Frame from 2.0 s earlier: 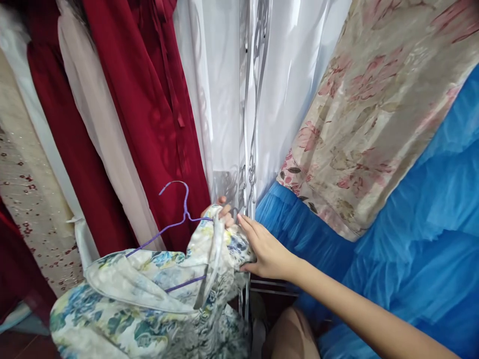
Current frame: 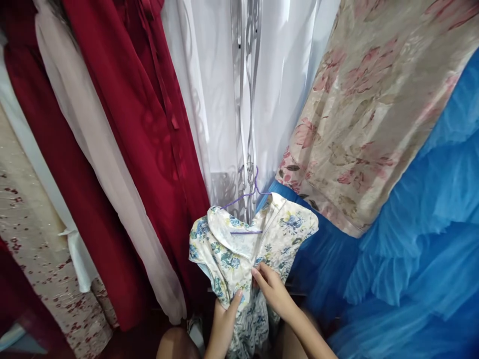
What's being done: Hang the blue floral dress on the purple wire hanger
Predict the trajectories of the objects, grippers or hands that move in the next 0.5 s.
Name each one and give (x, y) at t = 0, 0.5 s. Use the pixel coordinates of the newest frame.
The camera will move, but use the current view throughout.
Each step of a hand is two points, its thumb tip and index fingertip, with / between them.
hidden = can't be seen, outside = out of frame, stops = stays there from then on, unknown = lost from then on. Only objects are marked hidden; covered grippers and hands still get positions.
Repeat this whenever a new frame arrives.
left hand: (240, 290)/(235, 279) (261, 289)/(261, 284)
right hand: (252, 270)/(256, 282) (258, 282)/(262, 293)

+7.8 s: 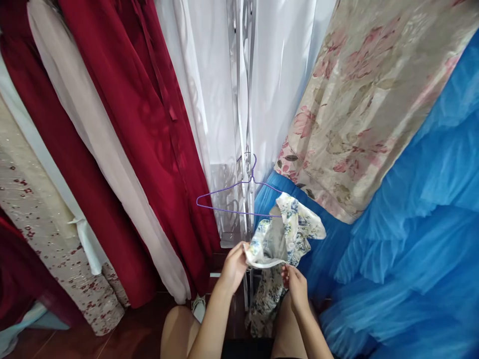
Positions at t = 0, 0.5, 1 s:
blue floral dress: (278, 249) (272, 324) (260, 279)
left hand: (246, 246)/(246, 251) (272, 286)/(279, 295) (215, 269)/(211, 269)
right hand: (286, 265)/(285, 270) (269, 298)/(255, 298) (277, 237)/(275, 234)

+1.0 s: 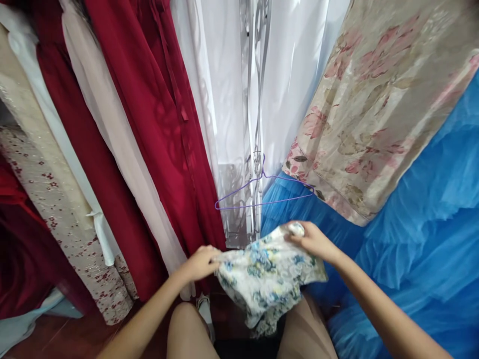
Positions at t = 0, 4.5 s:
blue floral dress: (266, 277) (251, 260)
right hand: (285, 236)/(283, 232) (274, 282)/(280, 299)

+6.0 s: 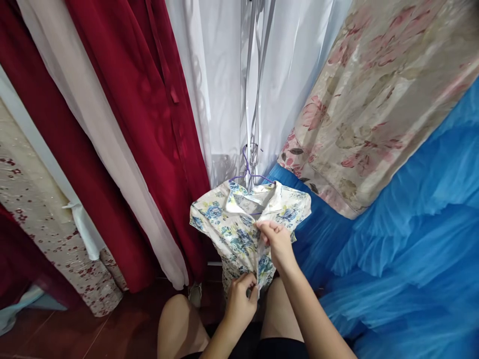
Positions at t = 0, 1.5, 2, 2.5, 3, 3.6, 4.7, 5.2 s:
blue floral dress: (249, 234) (249, 245) (257, 289) (272, 246) (254, 239) (251, 238) (238, 239) (251, 247)
purple wire hanger: (248, 178) (248, 178) (248, 178) (248, 178) (248, 178) (246, 177) (272, 168) (254, 180)
left hand: (254, 286)/(256, 292) (210, 217)/(211, 221) (269, 279)/(274, 261) (243, 249)/(239, 249) (194, 221)/(195, 222) (208, 179)/(210, 183) unknown
right hand: (257, 223)/(257, 231) (264, 246)/(263, 252) (265, 257)/(264, 263) (288, 183)/(291, 185) (277, 192)/(268, 187) (299, 187)/(308, 197) (296, 214)/(303, 191) (304, 224)/(309, 202)

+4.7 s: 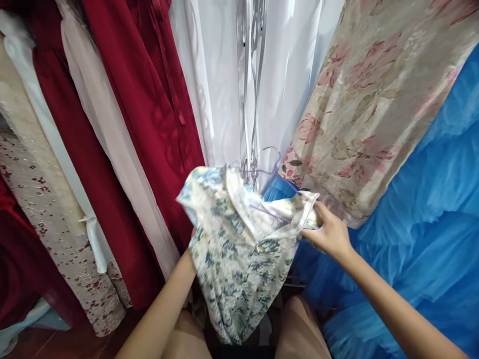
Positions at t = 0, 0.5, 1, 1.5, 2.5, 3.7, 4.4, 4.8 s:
blue floral dress: (241, 249) (253, 257) (249, 256) (249, 260) (261, 238) (265, 246) (267, 307) (272, 289)
purple wire hanger: (271, 179) (254, 191) (258, 190) stops
right hand: (296, 223)/(302, 200) (304, 233)/(308, 211) (261, 259)/(261, 272) (257, 262)/(261, 268) (264, 200)/(265, 208) (290, 249)/(290, 255) (269, 283)/(272, 285) (301, 268)/(299, 271)

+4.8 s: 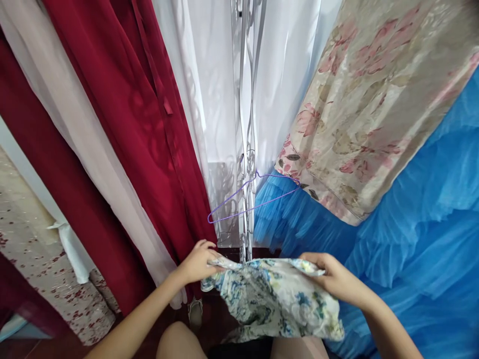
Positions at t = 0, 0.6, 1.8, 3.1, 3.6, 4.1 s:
blue floral dress: (273, 297) (241, 250) (251, 260) hidden (233, 260) (234, 256)
purple wire hanger: (256, 191) (256, 191) (254, 188) hidden (248, 189) (245, 191)
left hand: (223, 271)/(220, 270) (214, 203)/(220, 198) (202, 226)/(196, 216) unknown
right hand: (304, 275)/(302, 278) (273, 217)/(275, 225) (317, 215)/(299, 213) unknown

